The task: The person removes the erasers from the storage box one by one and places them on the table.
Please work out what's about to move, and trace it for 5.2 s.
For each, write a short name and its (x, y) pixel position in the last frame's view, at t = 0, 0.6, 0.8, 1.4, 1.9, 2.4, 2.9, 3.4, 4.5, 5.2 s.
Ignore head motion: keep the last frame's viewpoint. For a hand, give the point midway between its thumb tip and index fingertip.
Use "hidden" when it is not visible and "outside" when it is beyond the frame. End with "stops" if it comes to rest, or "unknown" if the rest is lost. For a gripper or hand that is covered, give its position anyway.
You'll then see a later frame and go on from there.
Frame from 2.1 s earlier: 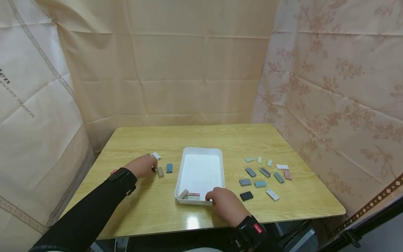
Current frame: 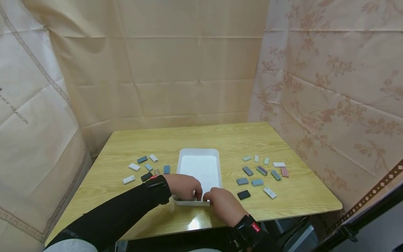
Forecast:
beige eraser: hidden (189, 191) (189, 191) (191, 186) (193, 183) (176, 178) (158, 174) hidden hidden hidden
pink eraser: (191, 196) (191, 196) (191, 196) (191, 196) (191, 196) (191, 196) (191, 196) (191, 196) (191, 196) (186, 188)
left hand: (196, 199) (191, 195) (188, 196) (184, 198) (194, 185) (189, 181) (163, 167) (159, 184) (173, 182) (194, 199)

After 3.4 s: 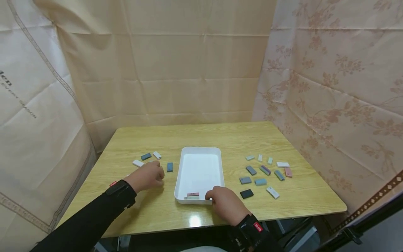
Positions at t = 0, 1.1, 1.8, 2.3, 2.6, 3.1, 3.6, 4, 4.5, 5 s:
pink eraser: (193, 194) (193, 194) (189, 185) (186, 179) (171, 170) hidden hidden hidden hidden hidden
left hand: (162, 181) (176, 179) (197, 197) (190, 181) (176, 173) (174, 180) (174, 181) (188, 179) (196, 199) (194, 190)

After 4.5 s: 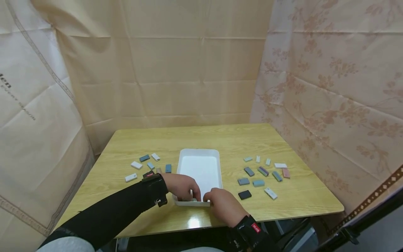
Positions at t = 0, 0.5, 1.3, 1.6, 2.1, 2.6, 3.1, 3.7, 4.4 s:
small pale blue-green eraser: hidden (191, 188) (147, 160) (131, 164) (128, 167) hidden hidden (124, 169) (124, 169)
left hand: (194, 200) (192, 191) (150, 162) (133, 166) (131, 169) (131, 169) (144, 161) (192, 199) unknown

